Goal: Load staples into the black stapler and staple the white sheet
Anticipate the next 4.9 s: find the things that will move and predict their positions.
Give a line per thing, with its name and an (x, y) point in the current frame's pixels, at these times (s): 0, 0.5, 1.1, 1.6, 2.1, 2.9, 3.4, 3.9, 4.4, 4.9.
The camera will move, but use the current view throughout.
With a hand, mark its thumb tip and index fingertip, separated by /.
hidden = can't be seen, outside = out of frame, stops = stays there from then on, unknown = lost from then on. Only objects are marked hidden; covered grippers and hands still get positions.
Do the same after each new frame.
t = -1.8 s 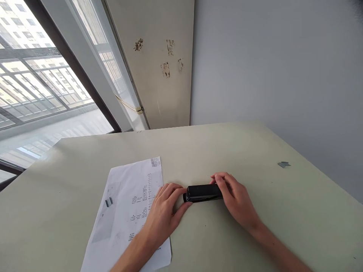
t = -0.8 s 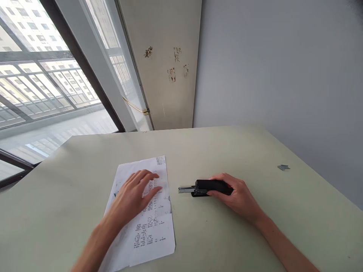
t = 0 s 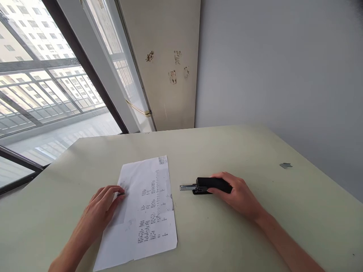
black stapler: (213, 185) (213, 185) (213, 184) (213, 184) (213, 184) (209, 202) (207, 205) (208, 189) stops
white printed sheet: (142, 210) (142, 210) (142, 210) (142, 210) (142, 210) (142, 210) (142, 210) (144, 200) (143, 201) (159, 221)
strip of staples: (121, 193) (162, 180) (185, 183) (186, 185) (186, 186) hidden hidden hidden hidden hidden
left hand: (124, 197)/(124, 194) (161, 182)/(167, 173) (181, 183)/(185, 181) (186, 186)/(188, 185) (183, 188)/(185, 183) (196, 212)/(192, 207) (197, 213)/(191, 205) (160, 162)/(155, 155) (160, 161)/(155, 164) (171, 179)/(168, 184)
right hand: (209, 188)/(210, 182) (209, 186)/(209, 181) (209, 185)/(209, 180) (209, 186)/(210, 181) (209, 186)/(209, 181) (206, 210)/(206, 199) (202, 214)/(201, 204) (203, 196)/(204, 186) (203, 193)/(204, 184) (203, 192)/(204, 185)

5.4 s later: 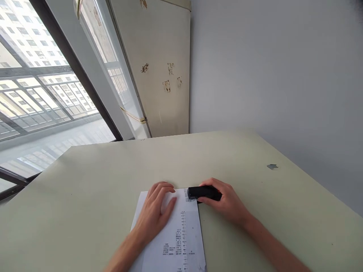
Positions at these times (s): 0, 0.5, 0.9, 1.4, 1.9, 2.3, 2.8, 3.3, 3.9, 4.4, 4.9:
black stapler: (204, 193) (202, 196) (200, 200) (200, 201) (201, 201) (204, 201) (205, 201) (206, 201) (203, 201) (207, 201) (211, 198)
white printed sheet: (168, 236) (173, 246) (170, 248) (170, 249) (169, 251) stops
left hand: (175, 201)/(176, 194) (186, 218)/(187, 199) (184, 218)/(184, 200) (184, 218)/(185, 202) (184, 220)/(186, 206) (184, 220)/(187, 203) (184, 220)/(187, 203) (184, 220)/(187, 204) stops
right hand: (198, 198)/(200, 191) (192, 177)/(191, 174) (177, 178)/(178, 187) (177, 179)/(178, 188) (176, 181)/(178, 185) (176, 182)/(179, 184) (177, 181)/(179, 183) (177, 182)/(179, 185) (180, 179)/(180, 186) (178, 181)/(180, 185) (177, 186)/(181, 177)

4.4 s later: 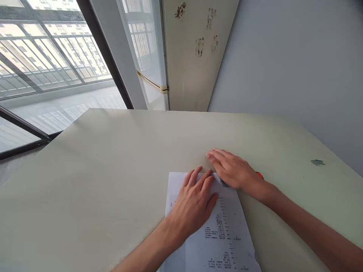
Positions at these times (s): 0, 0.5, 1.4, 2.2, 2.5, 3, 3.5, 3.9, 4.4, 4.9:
black stapler: (241, 180) (245, 178) (241, 178) (241, 179) (243, 179) (245, 181) (254, 172) (262, 178) (267, 184) (273, 185)
white printed sheet: (208, 225) (208, 223) (208, 227) (208, 224) (211, 224) (211, 225) (212, 225) (211, 224) (206, 216) (208, 214)
left hand: (215, 194)/(220, 180) (215, 195)/(219, 181) (216, 194)/(218, 180) (214, 194)/(217, 181) (218, 197)/(223, 185) (220, 201)/(223, 184) (221, 202)/(223, 186) (220, 199)/(222, 183) (208, 185)/(210, 170) (209, 184)/(213, 173)
right hand: (210, 155)/(206, 160) (205, 161)/(206, 153) (218, 151)/(211, 158) (221, 159)/(220, 172) (229, 162)/(233, 178) (231, 164)/(237, 181) (237, 159)/(250, 173) (247, 161)/(255, 177) (255, 167)/(259, 184) (279, 193)/(266, 180)

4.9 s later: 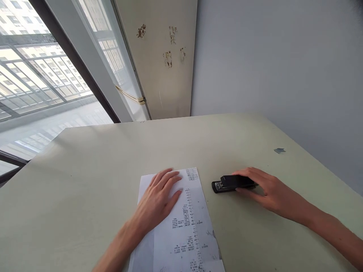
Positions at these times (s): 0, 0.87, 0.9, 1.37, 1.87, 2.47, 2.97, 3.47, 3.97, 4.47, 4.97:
black stapler: (234, 183) (227, 173) (227, 173) (231, 173) (220, 171) (208, 169) (188, 173) (188, 175) (188, 178) (188, 179) (190, 187)
white printed sheet: (173, 222) (174, 222) (175, 223) (190, 226) (236, 210) (271, 198) (243, 184) (257, 178) stops
left hand: (179, 191)/(183, 179) (159, 180)/(153, 177) (158, 181)/(154, 180) (160, 175)/(158, 181) (197, 147)/(202, 150) (197, 167)/(196, 162) (176, 174)/(176, 167) (177, 177)/(176, 178) (158, 170)/(168, 164) (147, 165)/(161, 168) (148, 164)/(158, 165)
right hand: (239, 189)/(230, 179) (228, 178)/(224, 166) (228, 179)/(225, 165) (235, 208)/(228, 189) unknown

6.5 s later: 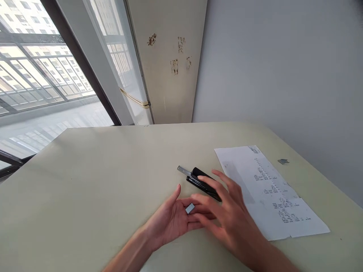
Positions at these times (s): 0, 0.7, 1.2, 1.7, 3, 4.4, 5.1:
black stapler: (204, 184) (204, 184) (204, 184) (204, 180) (198, 183) (149, 140) (149, 140)
strip of staples: (190, 209) (252, 178) (256, 179) stops
left hand: (182, 185)/(208, 203) (186, 187)/(212, 205) (180, 181)/(181, 195) (184, 185)/(182, 165) (186, 188)/(183, 173) (156, 167)/(144, 156) (161, 172)/(156, 160)
right hand: (202, 206)/(195, 195) (254, 179)/(255, 180) (233, 185)/(230, 180) (218, 190)/(217, 184) (222, 190)/(217, 178) (218, 205)/(210, 208) (217, 205)/(211, 209)

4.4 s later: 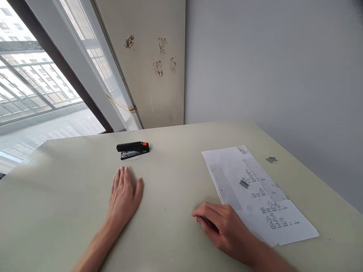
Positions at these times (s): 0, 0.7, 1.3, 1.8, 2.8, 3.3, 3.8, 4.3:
white printed sheet: (253, 193) (253, 193) (253, 193) (253, 193) (178, 214) (134, 209) (128, 210) (124, 211)
strip of staples: (244, 184) (244, 184) (244, 184) (244, 184) (166, 206) (123, 201) (120, 202) (116, 202)
left hand: (140, 179)/(128, 167) (145, 184)/(140, 171) (145, 184)/(140, 171) (145, 184)/(141, 170) (152, 207)/(153, 180) (110, 200)/(108, 179) unknown
right hand: (202, 218)/(194, 223) (202, 218)/(195, 223) (202, 218)/(195, 223) (210, 201)/(206, 203) (187, 194)/(183, 198) (216, 169)/(213, 173) (214, 171)/(212, 176) (214, 172)/(211, 177)

